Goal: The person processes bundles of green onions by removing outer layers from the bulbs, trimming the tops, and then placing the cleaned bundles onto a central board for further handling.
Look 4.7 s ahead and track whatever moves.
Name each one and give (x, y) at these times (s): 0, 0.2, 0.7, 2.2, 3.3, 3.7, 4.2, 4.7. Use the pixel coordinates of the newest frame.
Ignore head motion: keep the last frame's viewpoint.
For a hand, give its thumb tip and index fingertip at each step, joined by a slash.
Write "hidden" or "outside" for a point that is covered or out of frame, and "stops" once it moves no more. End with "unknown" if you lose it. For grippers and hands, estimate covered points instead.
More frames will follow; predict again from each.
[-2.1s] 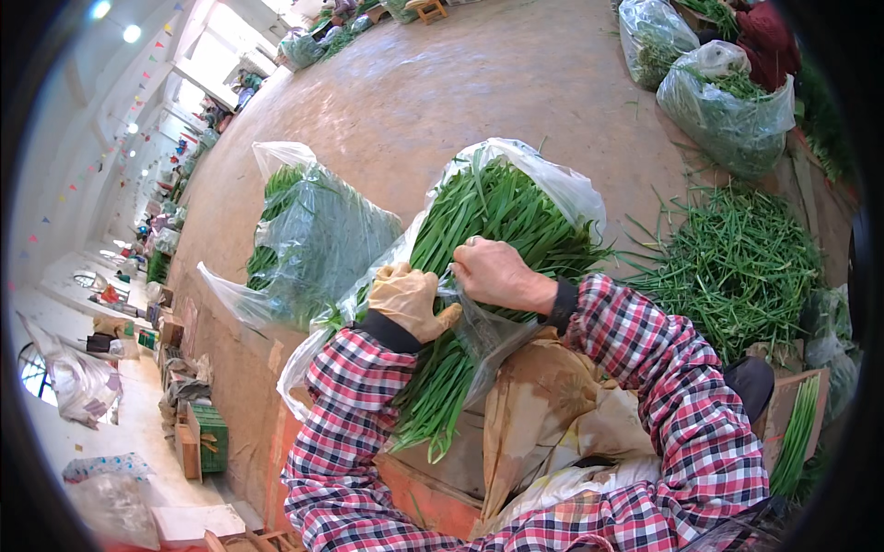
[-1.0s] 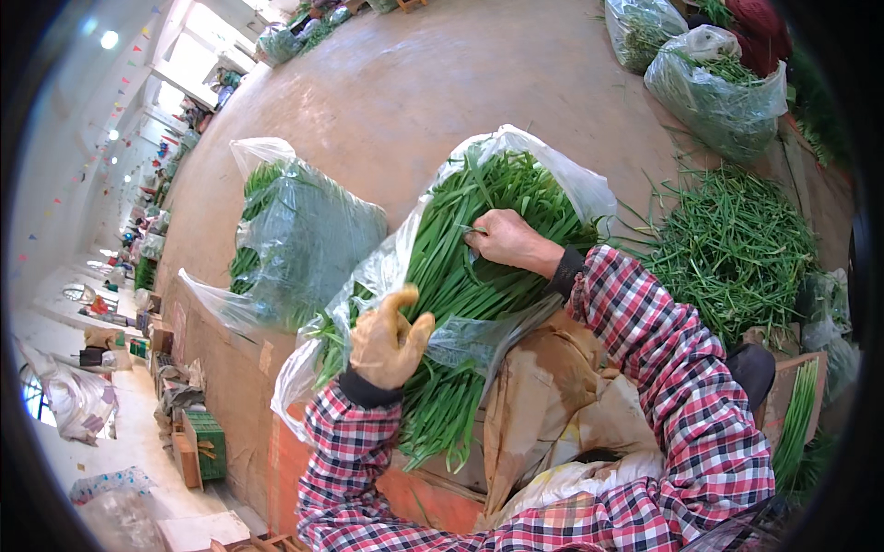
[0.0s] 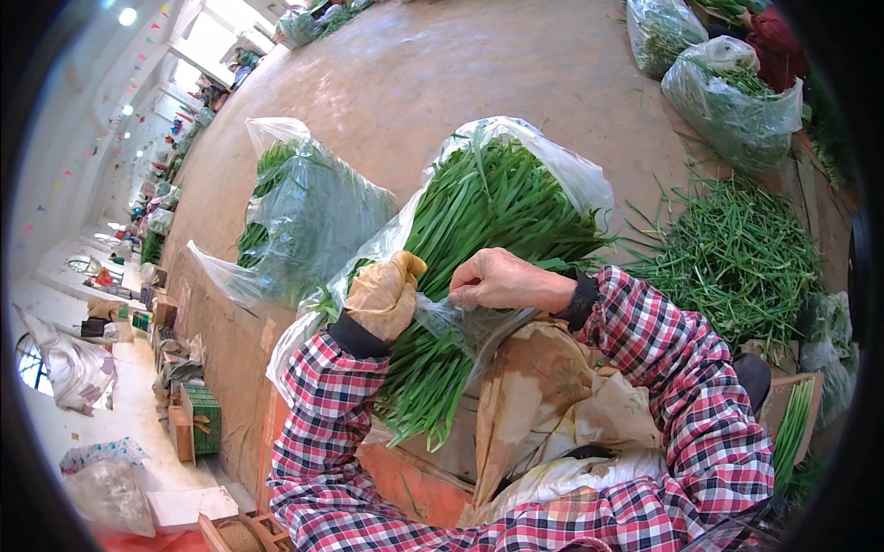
large clear plastic bag of green onions: (459, 265) (458, 265) (458, 268) (467, 266) (459, 272) (451, 277) (452, 275) (446, 280)
left hand: (403, 284)/(419, 266) (413, 308)/(422, 285) (421, 321)/(428, 308) (406, 308)/(406, 292) (454, 319)/(460, 327) (455, 327)/(466, 334) (449, 332)/(459, 338) (488, 304)/(487, 330)
right hand: (456, 298)/(460, 299) (456, 296)/(457, 295) (443, 301)/(463, 320) (451, 281)/(467, 280) (486, 308)/(496, 315) (480, 325)/(492, 323) (499, 305)/(512, 313) (499, 317)/(515, 321)

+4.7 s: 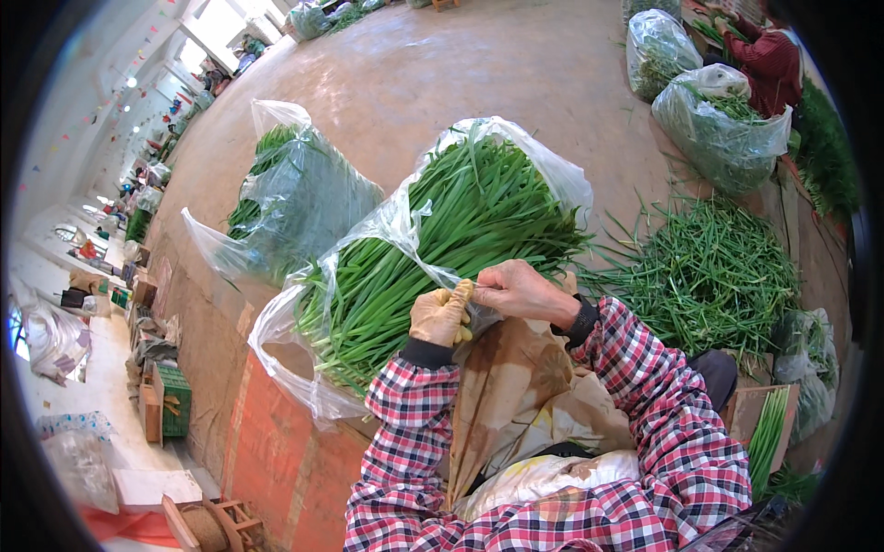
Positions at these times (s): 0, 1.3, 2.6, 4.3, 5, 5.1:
large clear plastic bag of green onions: (428, 257) (423, 259) (421, 259) (417, 283) stops
left hand: (466, 283)/(464, 310) (438, 285)/(455, 291) (467, 337)/(483, 369) (254, 332)/(255, 329) (313, 336)/(310, 332) (331, 344)/(329, 340)
right hand: (476, 294)/(491, 301) (474, 225)/(480, 226) (466, 224)/(473, 226) (559, 278)/(564, 250) (432, 315)/(413, 274) (432, 315)/(413, 274)

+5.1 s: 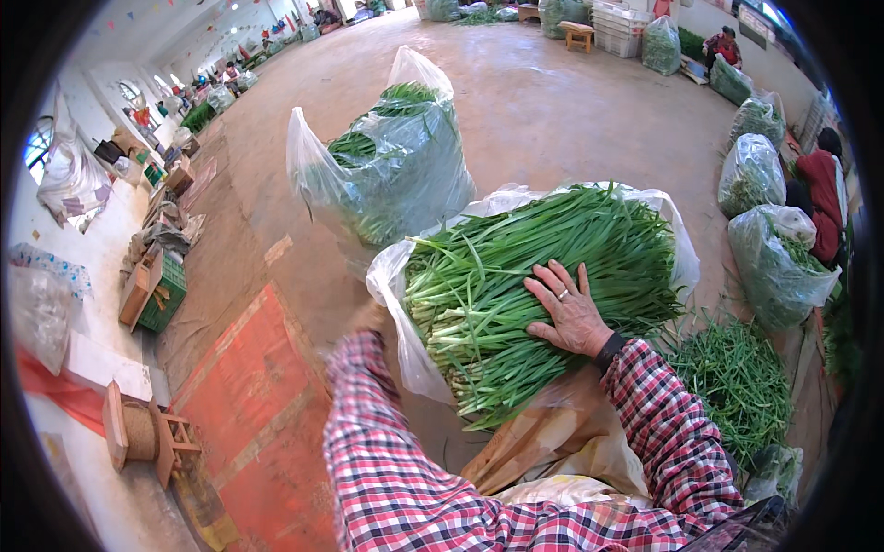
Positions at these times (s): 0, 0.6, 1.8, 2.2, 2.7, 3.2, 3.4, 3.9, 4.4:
bunch of green onions: hidden hidden hidden (534, 346) (537, 349) (553, 292) (546, 308) (577, 306) (752, 163)
left hand: (380, 313)/(378, 309) (347, 395)/(364, 378) (506, 416)/(520, 409) (519, 406)/(530, 390) (511, 408)/(524, 395) (526, 369)/(485, 329) (536, 326)/(514, 295) (494, 363)/(500, 335) (494, 371)/(496, 338)
right hand: (531, 327)/(530, 283) (488, 323)/(483, 274) (452, 381)/(439, 318) (459, 396)/(447, 349) (489, 367)/(488, 331) (503, 289)/(514, 249) (506, 317)/(509, 268) (538, 288)/(536, 262) unknown

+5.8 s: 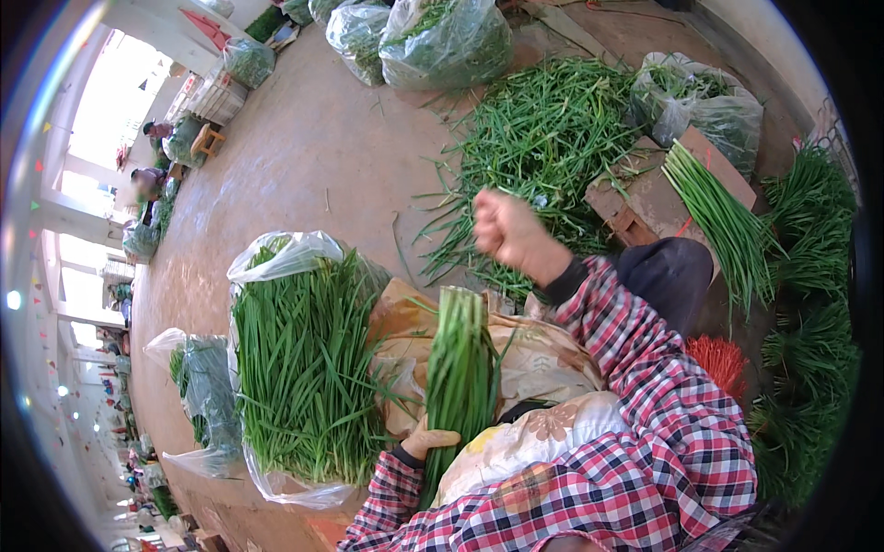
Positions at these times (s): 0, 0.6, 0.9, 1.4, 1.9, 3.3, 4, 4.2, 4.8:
bunch of green onions: (460, 386) (472, 375) (465, 379) (471, 378) (458, 380) (466, 375) (475, 374) (462, 376) (470, 344)
left hand: (458, 430)/(465, 399) (450, 416)/(455, 401) (444, 422)/(449, 409) (449, 426)/(455, 410) (459, 449)/(453, 427) (462, 437)/(457, 410) (465, 432)/(456, 407) (460, 437)/(446, 412) (459, 415)/(420, 366)
right hand: (483, 195)/(489, 208) (480, 305)/(473, 298) (486, 331)/(497, 314) (500, 207)/(499, 199) (465, 333)/(468, 320) (469, 299)/(469, 277) (466, 271)/(470, 263) (519, 254)/(535, 248) (490, 287)/(431, 294)

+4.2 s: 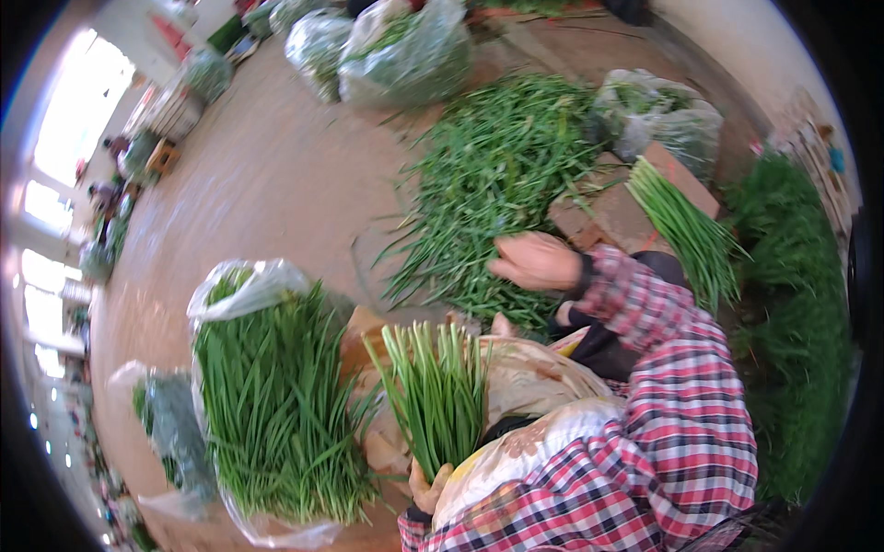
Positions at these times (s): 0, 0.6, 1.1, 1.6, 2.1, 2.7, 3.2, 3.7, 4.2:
bunch of green onions: (439, 403) (448, 373) (434, 393) (442, 397) (444, 400) (459, 411) (452, 403) (454, 393) (457, 407)
left hand: (444, 464)/(427, 440) (446, 446)/(401, 400) (421, 451)/(429, 413) (456, 453)/(442, 423) (454, 455)/(437, 423) (471, 454)/(440, 414) (439, 447)/(441, 422) (431, 429)/(440, 416) (446, 441)/(443, 418)
right hand: (491, 278)/(506, 272) (465, 315)/(403, 324) (454, 273)/(451, 287) (489, 218)/(482, 217) (467, 347)/(464, 342) (448, 387)/(445, 373) (463, 274)/(472, 266) (448, 261)/(453, 261) (440, 379)/(438, 367)

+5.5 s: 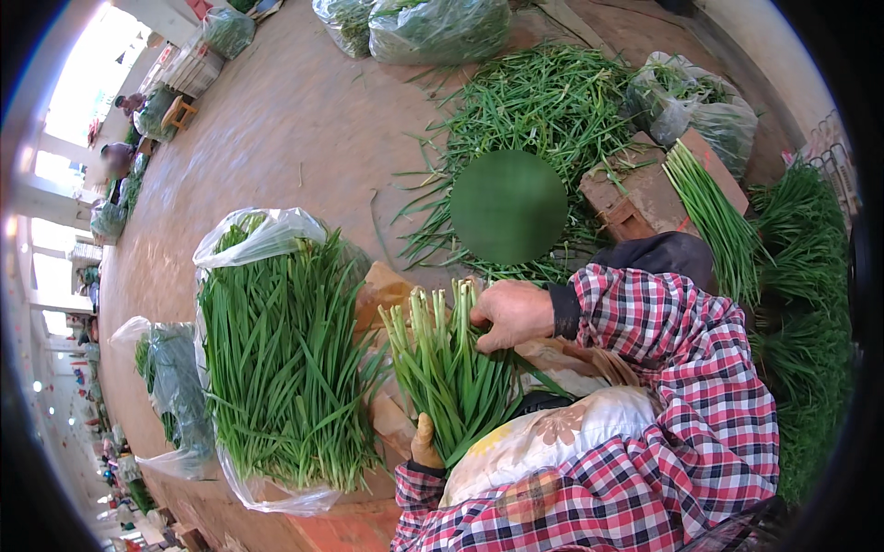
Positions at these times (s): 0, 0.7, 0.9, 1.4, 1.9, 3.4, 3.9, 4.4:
bunch of green onions: (453, 378) (461, 376) (470, 379) (471, 378) (454, 372) (480, 372) (474, 369) (444, 375)
left hand: (418, 415)/(442, 393) (422, 421)/(442, 400) (423, 419)/(440, 400) (420, 418)/(435, 403) (415, 419)/(434, 397) (481, 417)/(466, 386) (436, 404)/(448, 388) (383, 400)/(398, 373)
right hand: (486, 344)/(491, 329) (460, 245)/(454, 224) (477, 332)/(462, 329) (492, 326)/(490, 327) (528, 106)/(531, 92) (462, 307)/(464, 300) (448, 310)/(445, 294) (528, 211)/(515, 198)

